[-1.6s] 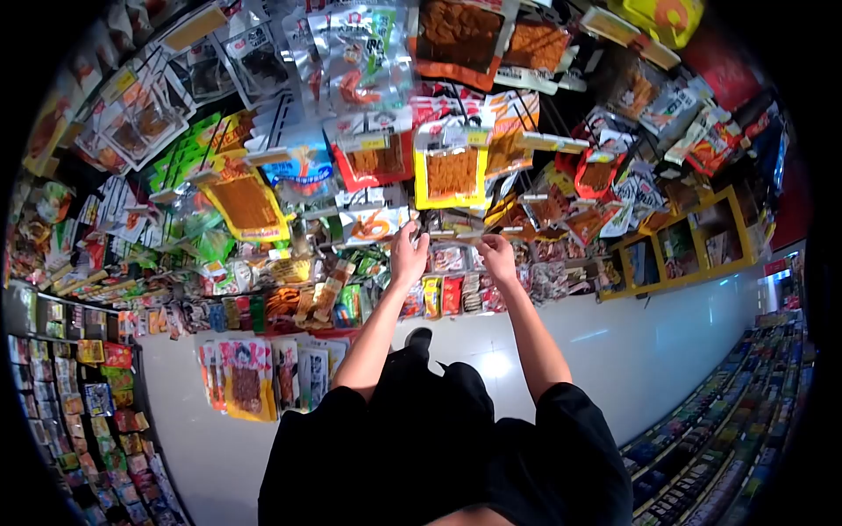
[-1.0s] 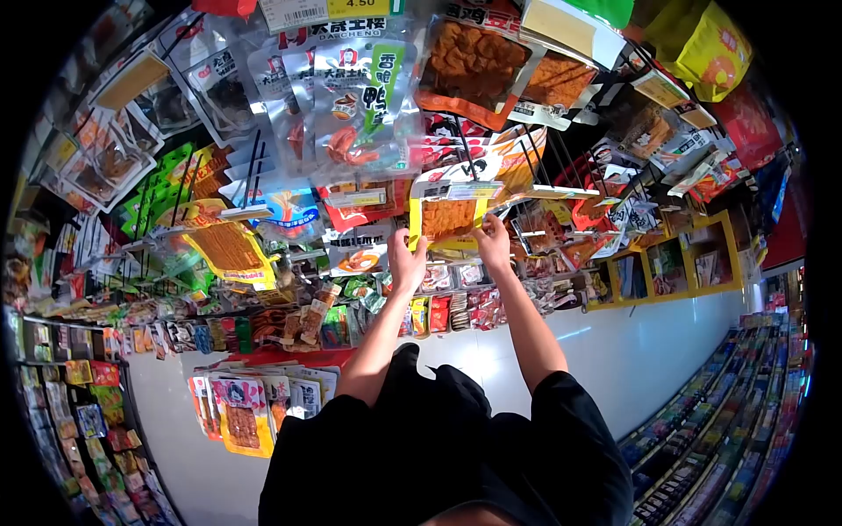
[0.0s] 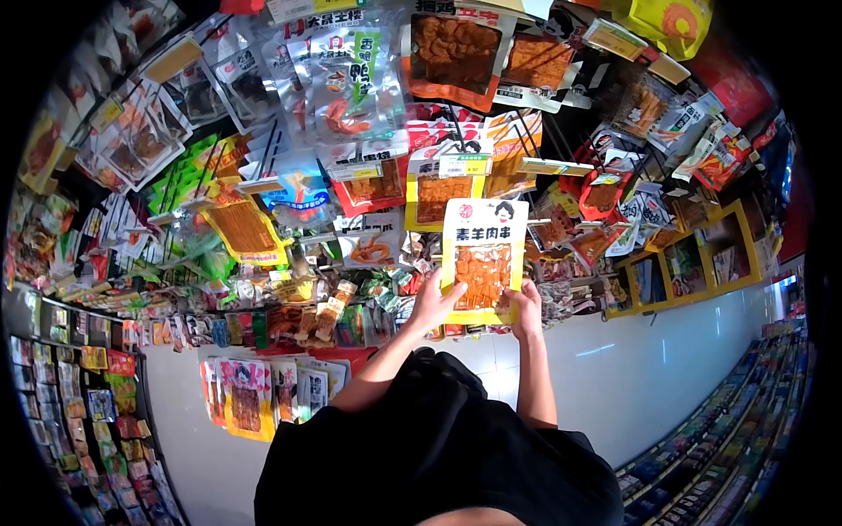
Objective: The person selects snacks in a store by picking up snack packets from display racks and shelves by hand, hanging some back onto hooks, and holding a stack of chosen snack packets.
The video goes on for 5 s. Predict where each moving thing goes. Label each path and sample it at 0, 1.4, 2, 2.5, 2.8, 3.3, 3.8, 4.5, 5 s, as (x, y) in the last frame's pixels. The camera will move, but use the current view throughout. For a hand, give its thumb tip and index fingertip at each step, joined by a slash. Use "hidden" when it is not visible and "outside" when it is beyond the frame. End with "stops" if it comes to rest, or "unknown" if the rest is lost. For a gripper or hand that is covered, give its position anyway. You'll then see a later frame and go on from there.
yellow and white skewer snack packets: (483, 263) (490, 282) (468, 280) (444, 277) (464, 292) (446, 295) (440, 306) (466, 299) (536, 224)
left hand: (463, 285)/(455, 270) (456, 291)/(459, 283) (449, 297)/(449, 293) (432, 299)/(430, 286) (447, 310)/(444, 291) (435, 313)/(435, 296) (431, 326)/(431, 305) (444, 318)/(445, 297) (311, 26)/(255, 10)
right hand: (508, 290)/(514, 284) (521, 312)/(526, 308) (500, 310)/(508, 302) (481, 300)/(486, 282) (486, 290)/(487, 279) (471, 288)/(472, 280) (464, 294)/(465, 286) (483, 300)/(485, 283) (558, 244)/(569, 218)

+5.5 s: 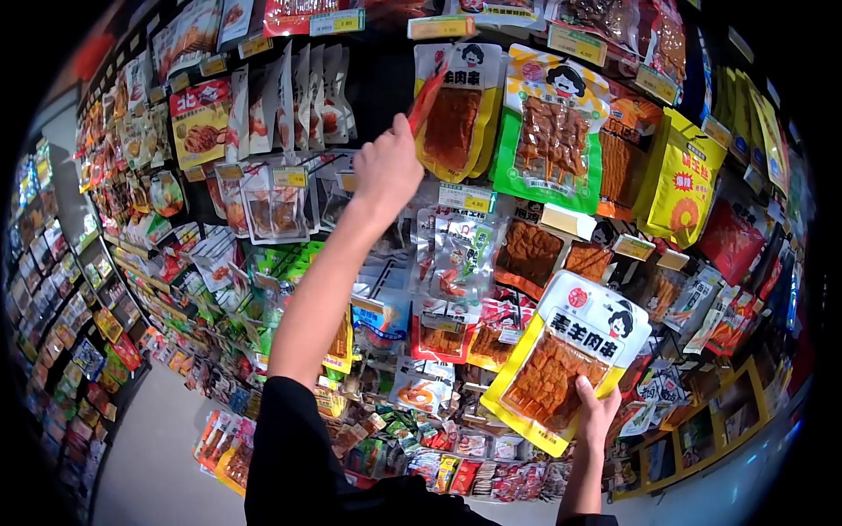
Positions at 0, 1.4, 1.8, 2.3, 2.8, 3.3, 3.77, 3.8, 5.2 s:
yellow and white skewer snack packets: (566, 363) (451, 135) (454, 108) (448, 110) (444, 111) (440, 116) (443, 115) (443, 115) (450, 136)
red and white skewer snack packet: (426, 97) (367, 379) (401, 386) (426, 394) (433, 400) (444, 399) (433, 397) (433, 396) (529, 350)
left hand: (403, 144)/(397, 125) (359, 436)/(356, 419) (386, 441)/(385, 427) (405, 447)/(404, 437) (411, 450)/(410, 439) (422, 451)/(418, 440) (413, 448)/(412, 440) (412, 447)/(410, 438) (507, 428)/(496, 384)
right hand: (582, 379)/(593, 365) (469, 122)/(475, 123) (473, 96)/(478, 99) (472, 99)/(476, 105) (464, 98)/(475, 109) (461, 100)/(476, 112) (463, 98)/(481, 112) (464, 99)/(483, 112) (533, 375)/(537, 362)

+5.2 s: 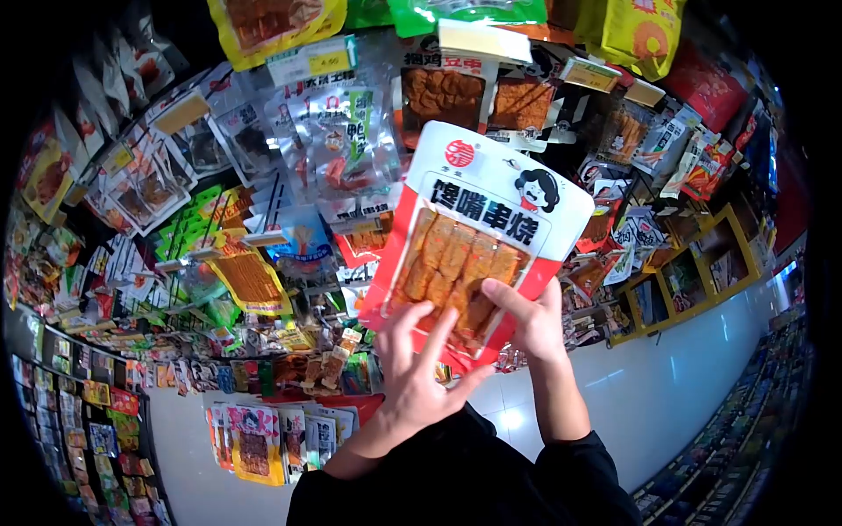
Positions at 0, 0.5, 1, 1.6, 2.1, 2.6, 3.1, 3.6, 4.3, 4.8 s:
red and white skewer snack packet: (474, 247) (409, 372) (402, 457) outside outside outside outside outside (520, 520) (508, 521)
left hand: (475, 360)/(440, 309) (403, 409)/(383, 384) (398, 498)/(372, 469) outside outside outside outside outside/(508, 525) outside/(496, 517) outside/(489, 520)
right hand: (490, 282)/(490, 259) (442, 371)/(434, 343) (432, 453)/(427, 427) outside/(438, 510) outside/(467, 523) outside/(480, 523) outside outside/(550, 523) outside/(540, 514) outside/(528, 513)

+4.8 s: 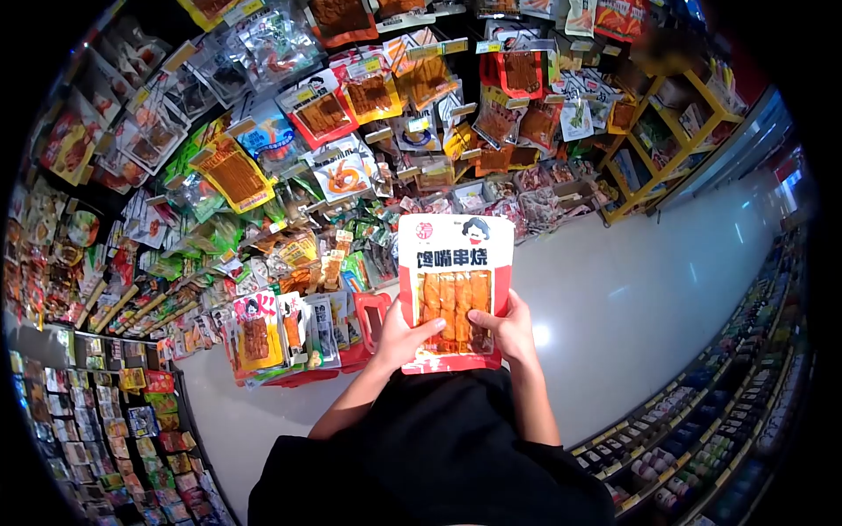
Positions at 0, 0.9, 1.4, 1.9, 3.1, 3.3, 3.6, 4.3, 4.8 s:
red and white skewer snack packet: (455, 293) (361, 192) (327, 127) (316, 117) (314, 118) (315, 118) (316, 114) (316, 113) (313, 107)
left hand: (443, 321)/(433, 292) (360, 217)/(346, 207) (323, 149)/(318, 147) (314, 140)/(307, 137) (308, 132)/(304, 135) (308, 129)/(303, 132) (308, 119)/(302, 122) (331, 128)/(318, 125) (354, 98)/(344, 92)
right hand: (472, 312)/(481, 287) (382, 196)/(386, 188) (345, 134)/(351, 125) (335, 122)/(338, 115) (333, 119)/(338, 114) (331, 116)/(338, 112) (329, 109)/(340, 104) (326, 105)/(332, 101) (387, 99)/(400, 94)

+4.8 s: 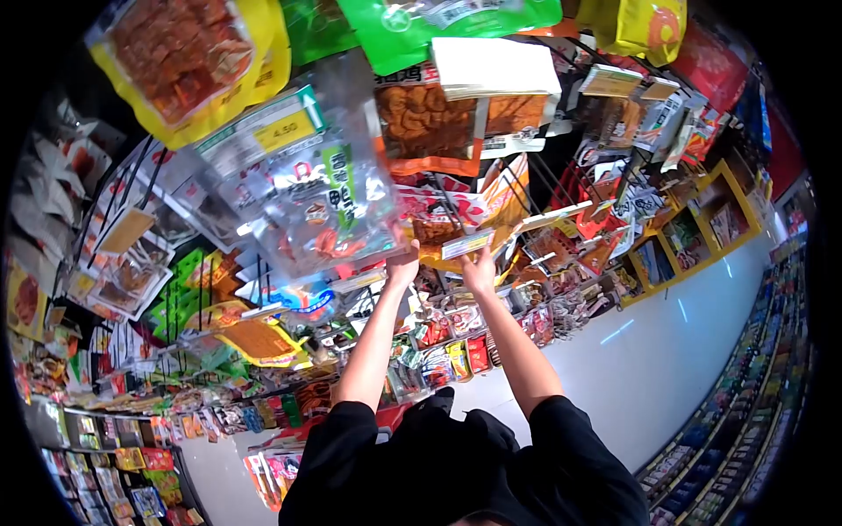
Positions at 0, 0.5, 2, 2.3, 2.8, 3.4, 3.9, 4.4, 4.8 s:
pink and yellow snack packet: (443, 239) (453, 285) (319, 508) (306, 485) (306, 480) (295, 480) stops
left hand: (414, 243)/(397, 228) (440, 302)/(426, 282) outside/(297, 524) (295, 508)/(277, 500) (298, 500)/(279, 492) (341, 505)/(317, 503) (411, 425)/(396, 417) (420, 257)/(399, 241) (426, 246)/(412, 233)
right hand: (462, 254)/(476, 245) (476, 301)/(480, 293) (341, 525)/(338, 510) (322, 502)/(325, 486) (344, 505)/(349, 492) (500, 468)/(501, 463) (505, 387)/(505, 385) (471, 272)/(480, 255) (461, 254)/(463, 246)

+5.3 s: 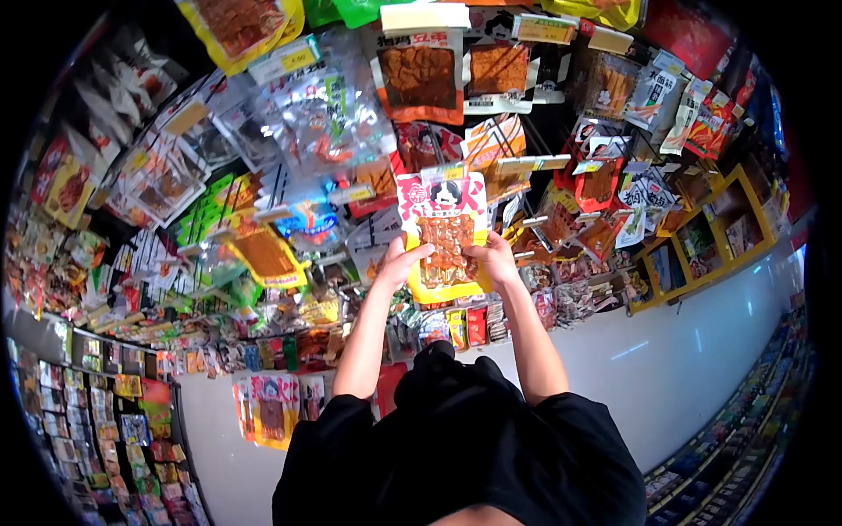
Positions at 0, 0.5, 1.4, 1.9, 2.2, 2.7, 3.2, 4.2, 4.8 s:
pink and yellow snack packet: (445, 237) (422, 395) (300, 419) (296, 404) (297, 403) (296, 401) (281, 404) (266, 395) (266, 395)
left hand: (432, 249)/(431, 234) (411, 416)/(398, 400) (271, 443)/(253, 430) (261, 423)/(246, 409) (260, 423)/(245, 412) (260, 420)/(243, 410) (280, 438)/(266, 429) (458, 441)/(461, 433) (503, 334)/(502, 326)
right hand: (468, 250)/(467, 238) (439, 406)/(439, 394) (303, 442)/(304, 427) (286, 429)/(291, 415) (288, 433)/(294, 417) (350, 451)/(362, 442) (432, 492)/(435, 493) (480, 497)/(481, 497) (535, 408)/(534, 410)

